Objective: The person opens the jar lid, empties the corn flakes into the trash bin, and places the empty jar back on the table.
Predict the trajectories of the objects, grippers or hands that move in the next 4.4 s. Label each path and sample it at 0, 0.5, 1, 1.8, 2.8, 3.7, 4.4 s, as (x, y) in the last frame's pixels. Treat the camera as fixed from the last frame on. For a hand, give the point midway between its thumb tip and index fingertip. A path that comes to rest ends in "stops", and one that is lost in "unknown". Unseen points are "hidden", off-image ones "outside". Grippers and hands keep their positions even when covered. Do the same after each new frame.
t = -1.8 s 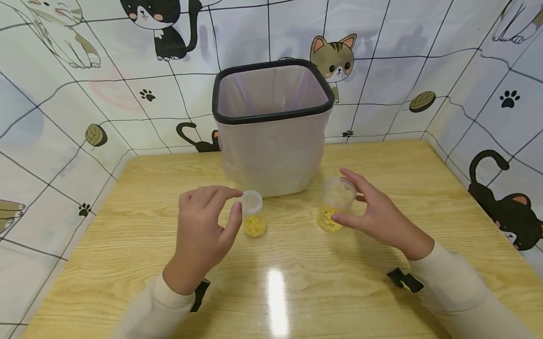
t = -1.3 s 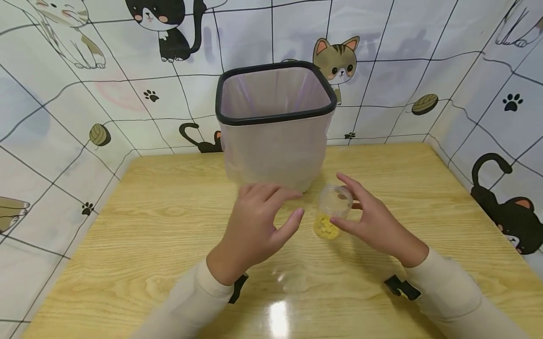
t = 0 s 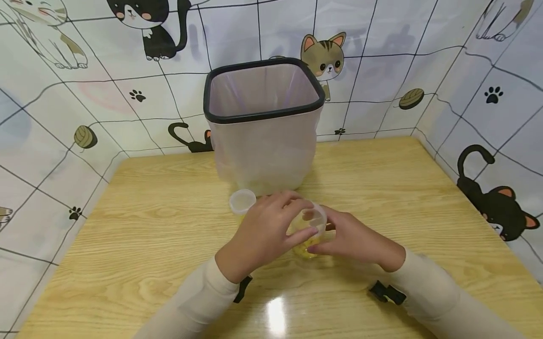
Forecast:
wide clear plastic jar of corn flakes: (308, 235) (308, 240) (308, 250) (309, 253) (310, 249) (312, 245) (313, 243)
clear round jar lid: (309, 219) (306, 226) (299, 230) (298, 235) (299, 232) stops
left hand: (318, 220) (322, 225) (319, 227) (317, 234) (315, 229) stops
right hand: (308, 231) (307, 239) (301, 250) (301, 256) (299, 250) (301, 247) (301, 242)

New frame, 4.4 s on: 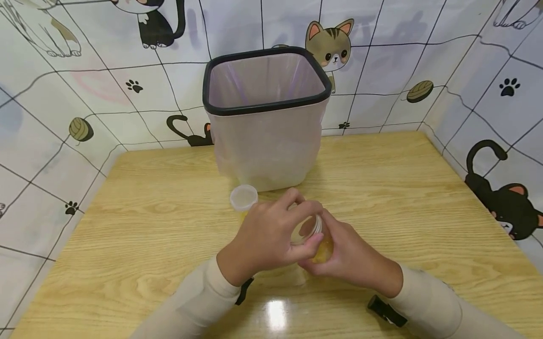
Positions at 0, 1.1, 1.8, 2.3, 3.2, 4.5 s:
clear round jar lid: (305, 229) (304, 224) (303, 231) (301, 229) (301, 223) (300, 218)
left hand: (322, 225) (320, 220) (321, 228) (317, 222) (314, 217) (314, 214)

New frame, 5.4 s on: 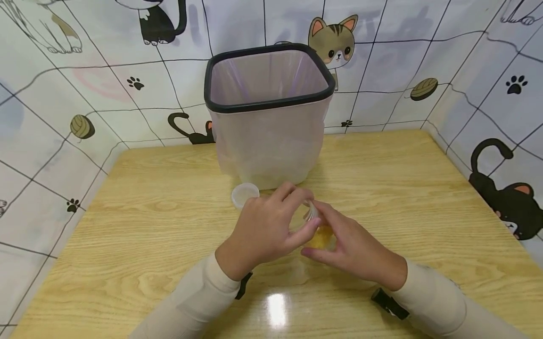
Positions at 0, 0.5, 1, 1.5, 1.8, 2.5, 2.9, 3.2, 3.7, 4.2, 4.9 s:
wide clear plastic jar of corn flakes: (318, 231) (318, 229) (319, 228) (320, 225) (321, 222) (322, 215) (324, 214) stops
clear round jar lid: (303, 216) (302, 214) (302, 213) (299, 209) (298, 208) (298, 209) (301, 209) (299, 209) (301, 213) (300, 222) (295, 231)
left hand: (316, 210) (317, 207) (317, 203) (312, 200) (311, 198) (312, 201) (317, 201) (315, 201) (311, 210) (313, 226) (305, 239)
right hand: (306, 228) (308, 226) (309, 224) (311, 223) (312, 221) (318, 214) (321, 213) (322, 214) (325, 210) stops

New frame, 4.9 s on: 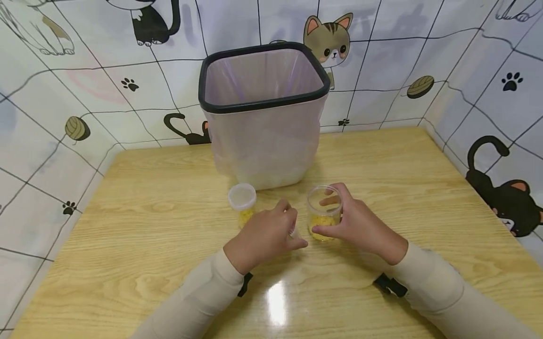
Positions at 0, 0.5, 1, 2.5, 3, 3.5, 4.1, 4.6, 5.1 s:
clear round jar lid: (292, 231) (292, 233) (292, 234) (291, 240) (292, 241) (292, 241) (286, 240) stops
left hand: (302, 239) (304, 238) (304, 233) (293, 243) (290, 250) (293, 245) (303, 225) (283, 190) (213, 109)

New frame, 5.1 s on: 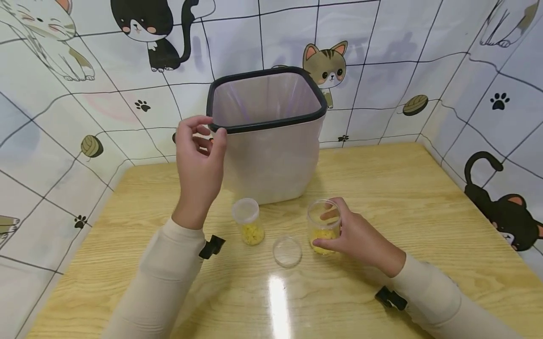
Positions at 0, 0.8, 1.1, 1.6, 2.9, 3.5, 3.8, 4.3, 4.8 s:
trash bin with black rim: (266, 136) (266, 136) (267, 137) (264, 137) (254, 143) stops
left hand: (220, 127) (213, 108) (216, 110) (215, 112) (199, 122) stops

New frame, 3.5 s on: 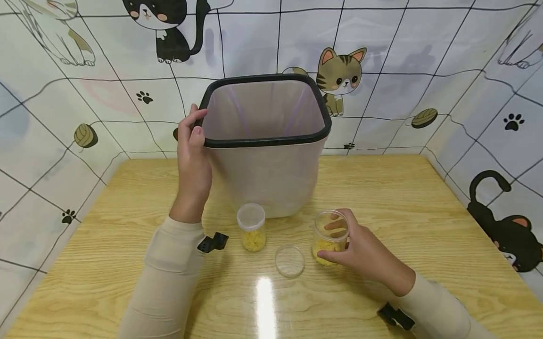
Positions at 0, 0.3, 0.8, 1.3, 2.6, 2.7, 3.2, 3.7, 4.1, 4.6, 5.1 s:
wide clear plastic jar of corn flakes: (330, 237) (330, 237) (329, 238) (329, 238) (368, 136) (365, 131) (354, 106) (346, 89) (323, 84) (301, 79) (279, 81)
right hand: (328, 235) (327, 235) (327, 236) (327, 235) (359, 135) (357, 127) (345, 108) (336, 92) (321, 84) (304, 80) (283, 81)

